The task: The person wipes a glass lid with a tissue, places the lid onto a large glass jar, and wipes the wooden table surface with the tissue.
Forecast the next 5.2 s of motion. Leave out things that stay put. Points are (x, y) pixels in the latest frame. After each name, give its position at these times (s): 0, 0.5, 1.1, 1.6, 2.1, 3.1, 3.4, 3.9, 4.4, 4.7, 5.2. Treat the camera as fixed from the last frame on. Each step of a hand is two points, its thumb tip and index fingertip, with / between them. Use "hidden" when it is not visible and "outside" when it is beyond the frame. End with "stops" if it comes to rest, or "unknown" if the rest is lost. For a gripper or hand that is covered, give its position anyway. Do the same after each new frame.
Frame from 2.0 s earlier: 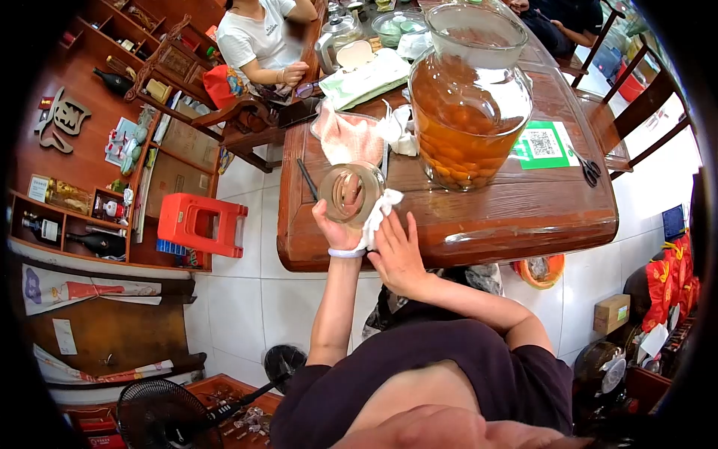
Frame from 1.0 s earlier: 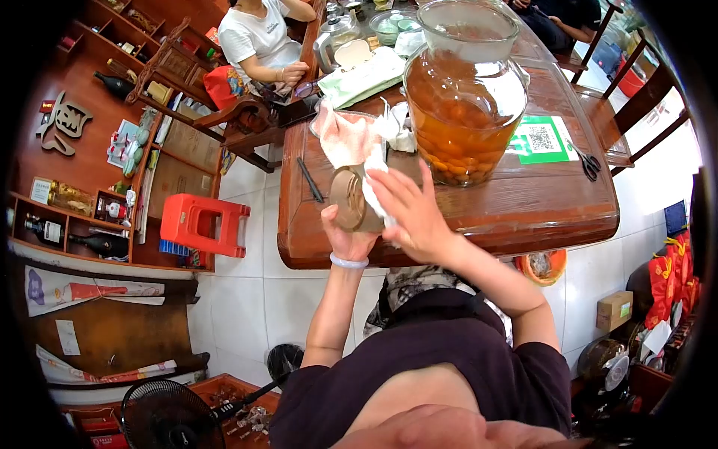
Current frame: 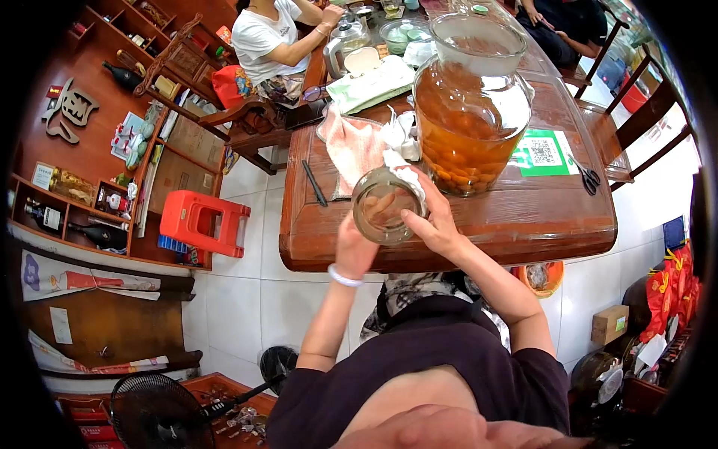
round glass jar lid: (388, 205) (369, 212) (386, 212) (377, 226) (376, 212) (375, 221) (351, 207) (365, 214) (372, 204) (387, 221) (356, 236)
crumpled white tissue: (405, 176) (377, 179) (395, 179) (360, 194) (411, 186) (369, 180) (361, 242) (372, 171) (409, 210) (410, 195) (340, 217)
left hand: (368, 223)/(376, 190) (340, 204)/(365, 190) (362, 223)/(368, 185) (380, 231)/(366, 199) (357, 215)/(363, 195) (348, 213)/(370, 200) (322, 210)/(338, 193) (335, 210)/(354, 192) (349, 213)/(358, 189) (368, 230)/(361, 197) (354, 241)/(345, 215)
right hand: (405, 212)/(408, 171) (376, 201)/(377, 174) (406, 213)/(399, 182) (387, 213)/(371, 202) (399, 241)/(408, 200) (376, 190)/(371, 182) (380, 262)/(364, 251) (377, 180)/(376, 178) (406, 241)/(402, 219) (421, 200)/(410, 195) (341, 213)/(334, 211)

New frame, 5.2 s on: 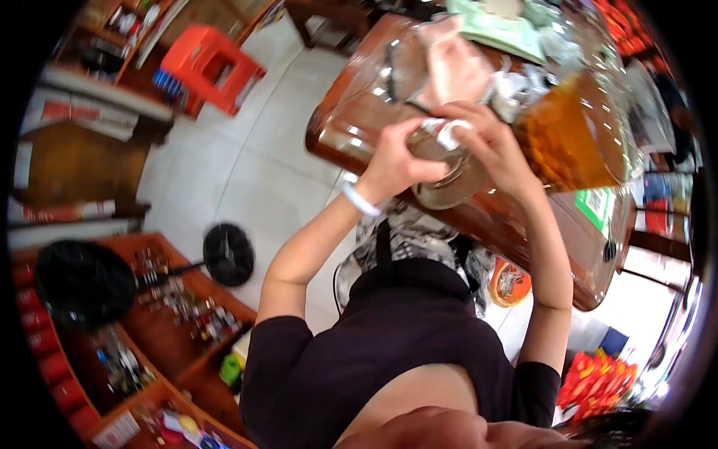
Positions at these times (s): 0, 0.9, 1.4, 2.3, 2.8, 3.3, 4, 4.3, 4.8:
round glass jar lid: (449, 164) (455, 162) (455, 119) (477, 140) (470, 142) (482, 144) (471, 139) (475, 150) (486, 149)
crumpled white tissue: (449, 132) (477, 129) (498, 99) (542, 151) (503, 156) (521, 145) (486, 191) (543, 163) (486, 147)
left hand: (442, 167)/(441, 131) (437, 132)/(460, 130) (436, 90)/(461, 96) (458, 110)/(478, 112) (455, 116)/(478, 120) (463, 113)/(487, 116) (458, 122)/(461, 115) (469, 132)/(470, 121) (491, 146)/(484, 121)
right hand: (457, 129)/(442, 121) (480, 151)/(471, 130) (492, 126)/(494, 104) (553, 158)/(545, 147) (510, 168)/(517, 162) (529, 150)/(534, 144) (496, 200)/(495, 198) (545, 174)/(551, 170) (482, 166)/(484, 167)

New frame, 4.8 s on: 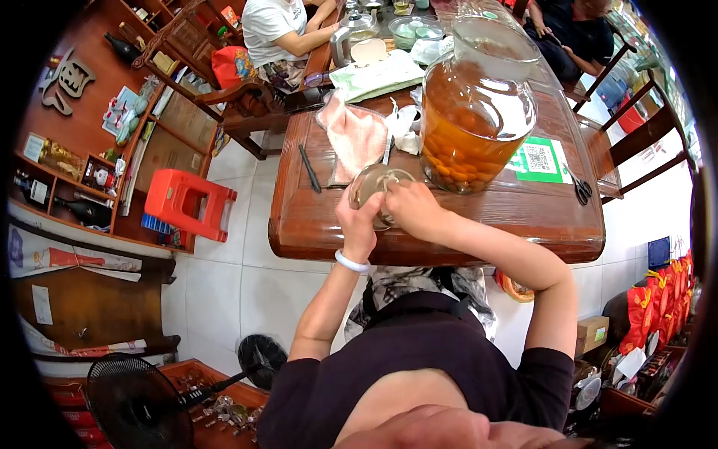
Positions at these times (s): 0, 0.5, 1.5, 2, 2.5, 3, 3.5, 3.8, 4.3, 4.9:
crumpled white tissue: (386, 191) (408, 180) (382, 192) (385, 185) (381, 186) (389, 186) (380, 183) stops
left hand: (378, 192)/(370, 174) (355, 188)/(360, 172) (356, 183)/(376, 170) (354, 186)/(379, 169) (351, 185)/(381, 174) stops
right hand: (390, 208)/(393, 206) (425, 178)/(416, 177) (387, 198)/(382, 189) (388, 203)/(383, 189) (382, 204)/(376, 196) (394, 202)/(394, 191) (386, 201)/(383, 192) stops

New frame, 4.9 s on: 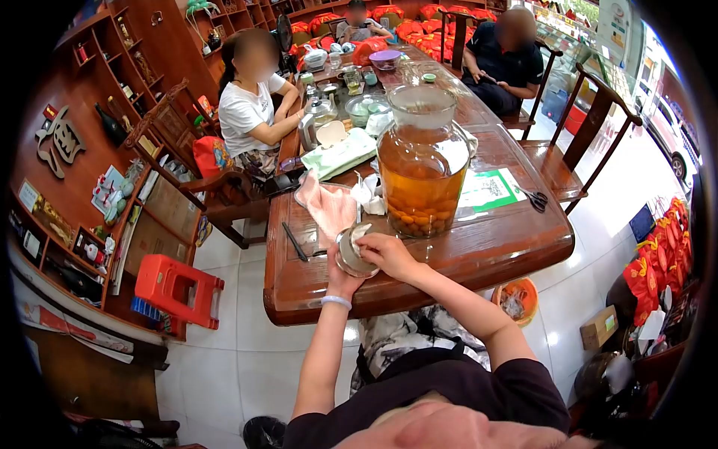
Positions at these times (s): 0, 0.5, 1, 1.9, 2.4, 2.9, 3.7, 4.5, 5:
round glass jar lid: (357, 251) (356, 252) (355, 251) (363, 254) (369, 248) (368, 250) (378, 264) (371, 262) (367, 260)
crumpled white tissue: (358, 238) (354, 238) (354, 243) (361, 242) (369, 238) (371, 241) (344, 248) (340, 249) (363, 227)
left hand: (334, 242)/(360, 234) (330, 244)/(355, 232) (326, 245)/(358, 232) (335, 243)/(359, 230) (341, 234)/(369, 224) (344, 239)/(364, 225) (344, 243)/(385, 237) (352, 256)/(358, 242) (338, 257)/(359, 231)
right hand: (364, 253)/(360, 243) (356, 250)/(352, 246) (523, 59)/(518, 46) (373, 258)/(367, 252) (379, 262)/(378, 260) (385, 258)/(383, 257) (359, 238)/(358, 236) (358, 238)/(352, 233) (377, 233)/(371, 230)

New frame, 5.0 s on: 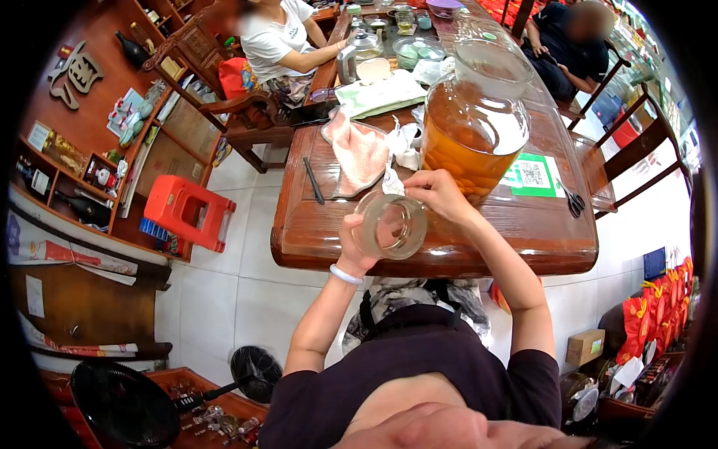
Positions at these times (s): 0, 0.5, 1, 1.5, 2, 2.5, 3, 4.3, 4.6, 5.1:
round glass jar lid: (390, 223) (373, 223) (370, 223) (381, 226) (368, 220) (402, 238) (403, 229) (400, 225) (398, 220) (384, 207)
crumpled white tissue: (393, 183) (428, 195) (419, 211) (421, 197) (418, 202) (381, 190) (402, 186) (374, 203) (403, 181) (423, 212)
left hand: (359, 214)/(388, 188) (333, 206)/(386, 182) (329, 210)/(383, 185) (343, 213)/(389, 188) (327, 210)/(377, 185) (378, 219)/(402, 205) (379, 217)/(402, 198) (398, 223)/(391, 193) (392, 227)/(389, 192) (363, 208)/(377, 188)
right hand: (407, 193)/(402, 188) (435, 195)/(427, 179) (428, 203)/(411, 199) (421, 195)/(421, 196) (433, 198)/(422, 194) (389, 207)/(386, 200) (411, 199)/(411, 201) (385, 222)/(379, 209) (419, 195)/(402, 190) (412, 244)/(413, 217)

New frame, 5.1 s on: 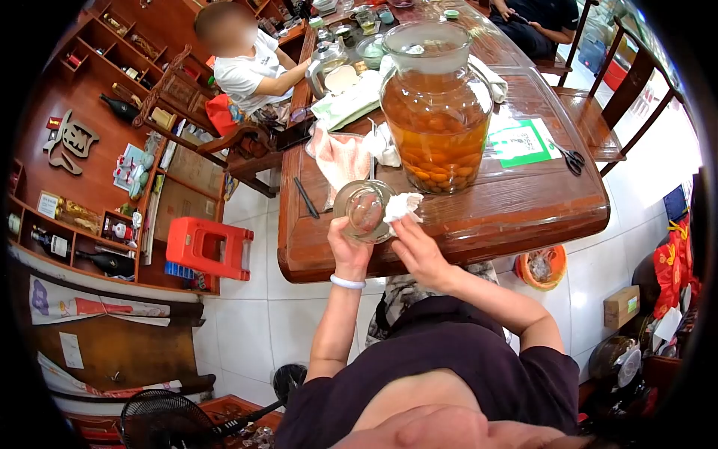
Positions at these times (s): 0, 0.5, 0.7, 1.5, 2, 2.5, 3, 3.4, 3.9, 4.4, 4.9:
round glass jar lid: (366, 211) (374, 215) (374, 217) (379, 218) (373, 211) (381, 210) (413, 240) (400, 234) (378, 226) (382, 236) (397, 234)
crumpled white tissue: (403, 208) (404, 182) (395, 184) (383, 181) (403, 204) (405, 186) (386, 223) (408, 201) (404, 207) (381, 201) (426, 212)
left hand: (344, 216)/(358, 194) (345, 217)/(369, 192) (345, 218)/(372, 196) (346, 216)/(369, 197) (352, 211)/(370, 194) (371, 225)/(366, 197) (407, 246)/(403, 214) (394, 245)/(390, 210) (378, 251)/(348, 217) (377, 244)/(372, 213) (406, 254)/(370, 222)
right hand: (398, 241)/(394, 214) (414, 180)/(407, 156) (407, 205)/(393, 169) (387, 178)/(384, 180) (404, 221)/(405, 198) (412, 192)/(404, 182) (390, 220)/(381, 215) (417, 199)/(405, 194) (402, 219)/(397, 210) (392, 211)/(386, 206) (422, 230)/(416, 218)

